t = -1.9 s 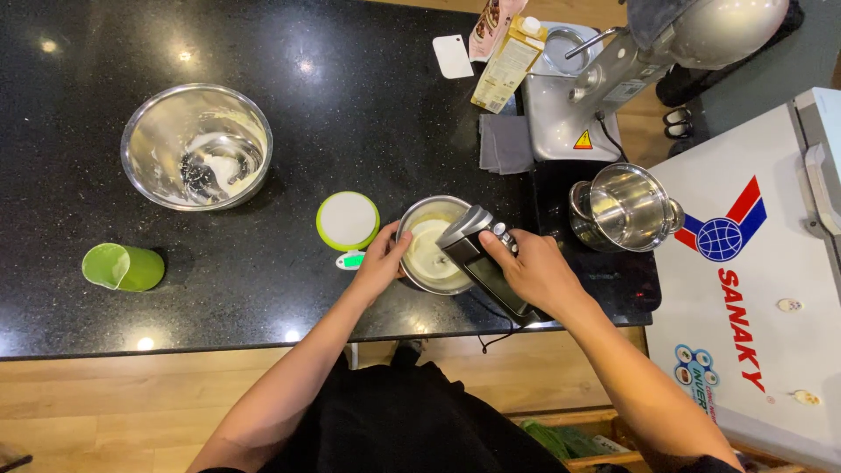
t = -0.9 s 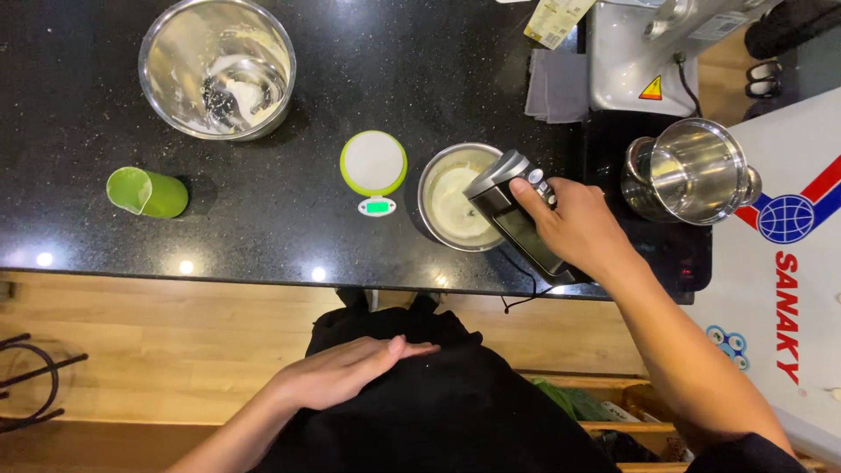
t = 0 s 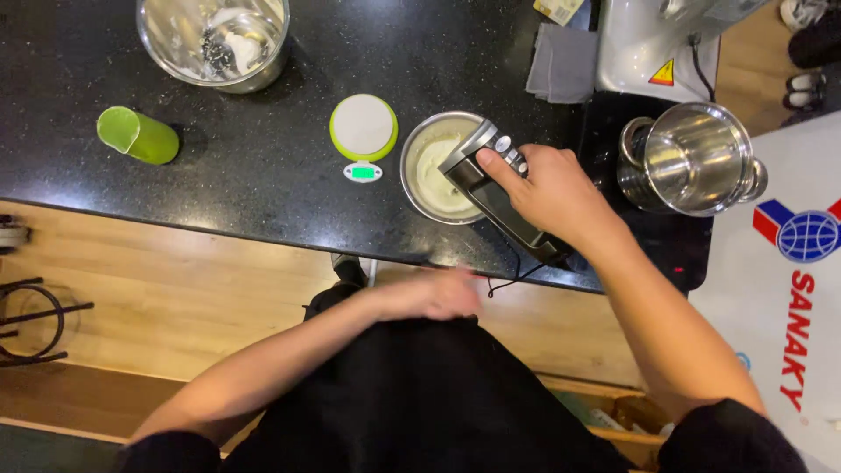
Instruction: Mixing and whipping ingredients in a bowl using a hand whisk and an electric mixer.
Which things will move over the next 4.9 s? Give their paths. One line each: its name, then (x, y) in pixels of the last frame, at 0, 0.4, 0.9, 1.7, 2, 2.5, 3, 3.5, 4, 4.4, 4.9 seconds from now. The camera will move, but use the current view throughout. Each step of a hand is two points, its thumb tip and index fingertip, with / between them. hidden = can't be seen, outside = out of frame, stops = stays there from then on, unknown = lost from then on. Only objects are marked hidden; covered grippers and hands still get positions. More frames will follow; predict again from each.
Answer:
electric hand mixer: (499, 189) (495, 205) (481, 198) (475, 199) (480, 200) (488, 211) stops
small steel bowl of cream: (449, 167) (449, 167) (438, 181) (438, 183) (440, 190) (438, 193) stops
left hand: (451, 281)/(472, 299) (366, 212)/(383, 222) (399, 179)/(406, 185) (397, 163)/(403, 180) (397, 166)/(402, 183) (396, 164)/(400, 182) stops
right hand: (481, 159)/(517, 195) (484, 160)/(515, 200) (478, 153)/(507, 195) (467, 153)/(498, 187) (471, 157)/(503, 188) (478, 166)/(510, 198) (476, 172)/(508, 195) stops

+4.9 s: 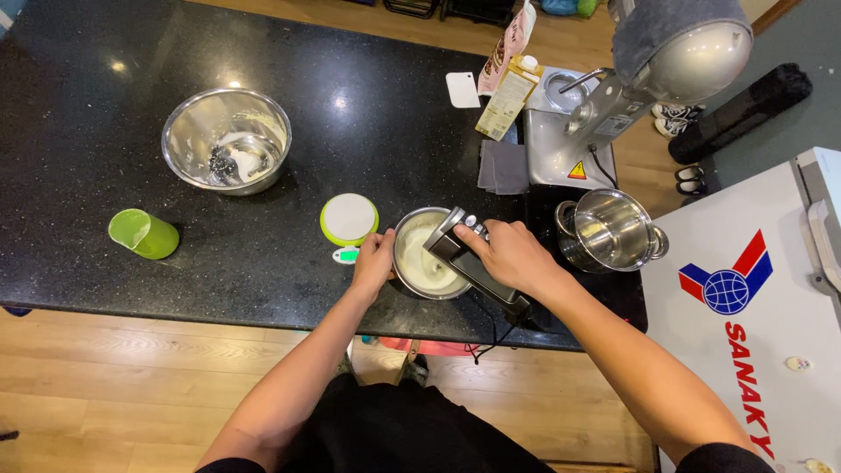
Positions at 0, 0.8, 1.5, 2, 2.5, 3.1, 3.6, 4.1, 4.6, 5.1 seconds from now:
left hand: (393, 231)/(394, 246) (394, 231)/(395, 245) (394, 232)/(395, 246) (394, 234)/(395, 247) (395, 233)/(396, 247) (394, 234)/(395, 247) (395, 233)/(395, 247) (393, 236)/(393, 249) (381, 265)/(375, 270) (365, 284)/(365, 260)
right hand: (462, 227)/(485, 247) (466, 224)/(487, 243) (466, 226)/(487, 252) (469, 228)/(489, 247) (468, 228)/(488, 253) (470, 228)/(491, 255) (467, 231)/(490, 258) (466, 231)/(488, 257) (453, 231)/(477, 253) (449, 238)/(478, 262)

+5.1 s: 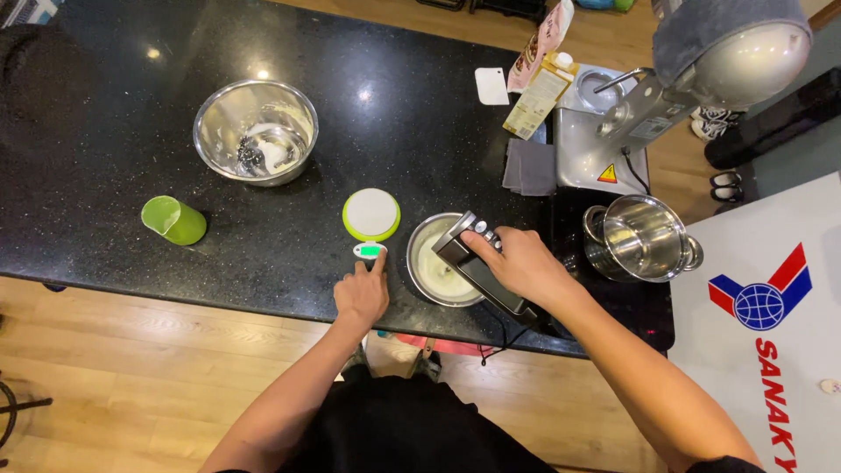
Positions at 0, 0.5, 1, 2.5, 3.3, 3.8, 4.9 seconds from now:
electric hand mixer: (481, 264) (478, 263) (479, 267) (502, 240) (490, 259) (485, 280) hidden
green and white kitchen scale: (371, 219) (371, 219) (371, 219) (538, 165) (549, 178) stops
green plastic measuring cup: (173, 221) (173, 221) (173, 221) (173, 221) (173, 221) (292, 242) (304, 352)
left hand: (382, 278)/(382, 253) (376, 284)/(382, 251) (377, 287)/(385, 251) (542, 179)/(516, 142) (232, 233)/(191, 239) (312, 253)/(282, 231) (318, 356)/(294, 346)
right hand: (467, 237)/(496, 262) (461, 242)/(496, 264) (459, 248)/(491, 265) (491, 250)/(517, 262) (476, 243)/(495, 268) (478, 255)/(498, 295) unknown

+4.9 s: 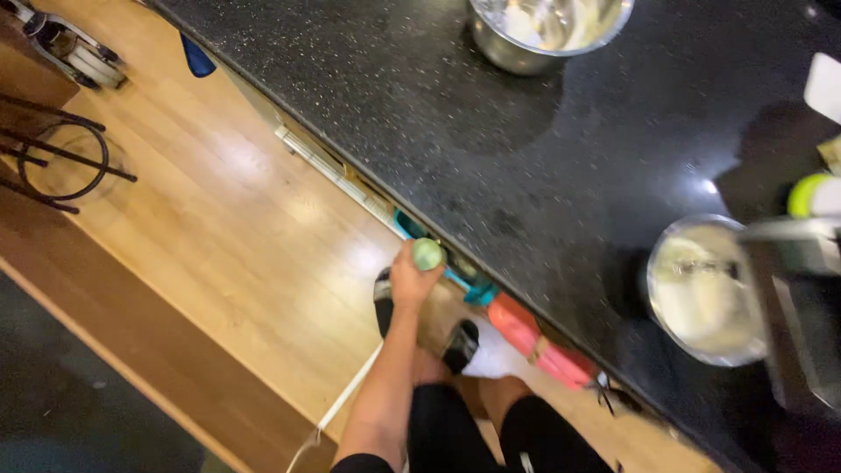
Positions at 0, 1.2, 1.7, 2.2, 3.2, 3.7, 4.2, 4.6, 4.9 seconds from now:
large steel mixing bowl: (549, 24) (549, 24) (549, 24) outside outside outside outside stops
small steel bowl of cream: (712, 289) (712, 289) (712, 289) (712, 289) outside outside outside outside outside
left hand: (440, 267)/(419, 245) (445, 254)/(440, 241) (503, 84)/(477, 64) outside (680, 167)/(652, 204) outside/(792, 33) (703, 148)/(661, 172) (707, 189)/(681, 225) (678, 212)/(657, 245)

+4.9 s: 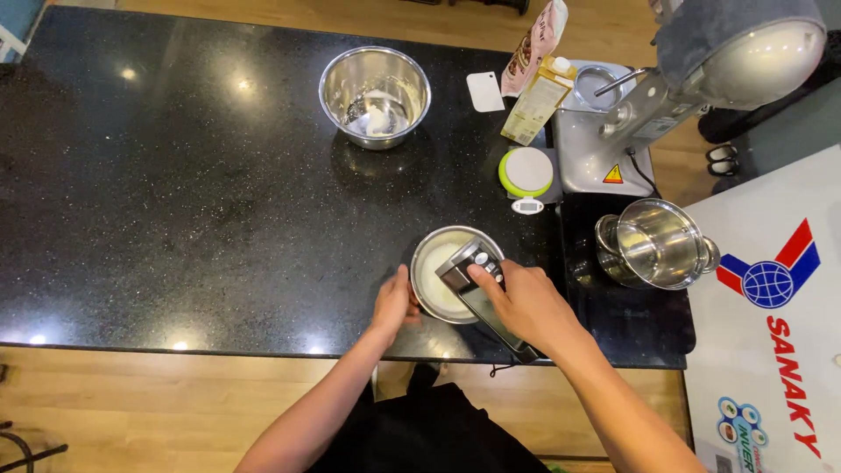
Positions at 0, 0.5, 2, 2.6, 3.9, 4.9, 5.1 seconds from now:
left hand: (404, 266)/(416, 287) (404, 254)/(410, 271) (405, 251)/(408, 263) (399, 273)/(404, 290) (410, 255)/(410, 269) (400, 249)/(405, 271) (398, 249)/(404, 270)
right hand: (477, 268)/(502, 295) (474, 267)/(497, 293) (474, 260)/(497, 283) (468, 256)/(491, 282) (470, 257)/(494, 281) (469, 251)/(491, 268) (472, 249)/(491, 268)

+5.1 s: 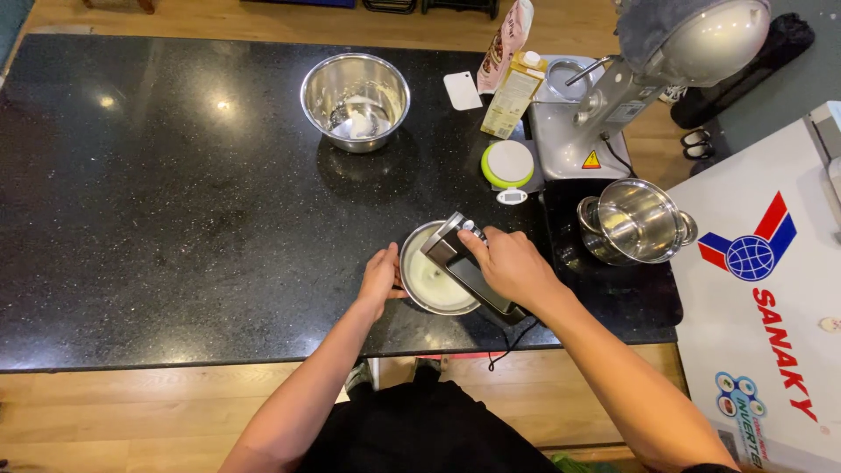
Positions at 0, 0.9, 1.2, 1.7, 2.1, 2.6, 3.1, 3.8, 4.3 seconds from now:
left hand: (393, 244)/(401, 264) (387, 246)/(399, 266) (388, 247)/(399, 267) (387, 248)/(398, 268) (385, 249)/(396, 269) (385, 248)/(395, 268) (386, 249)/(395, 270) (385, 251)/(396, 271) (376, 265)/(397, 283)

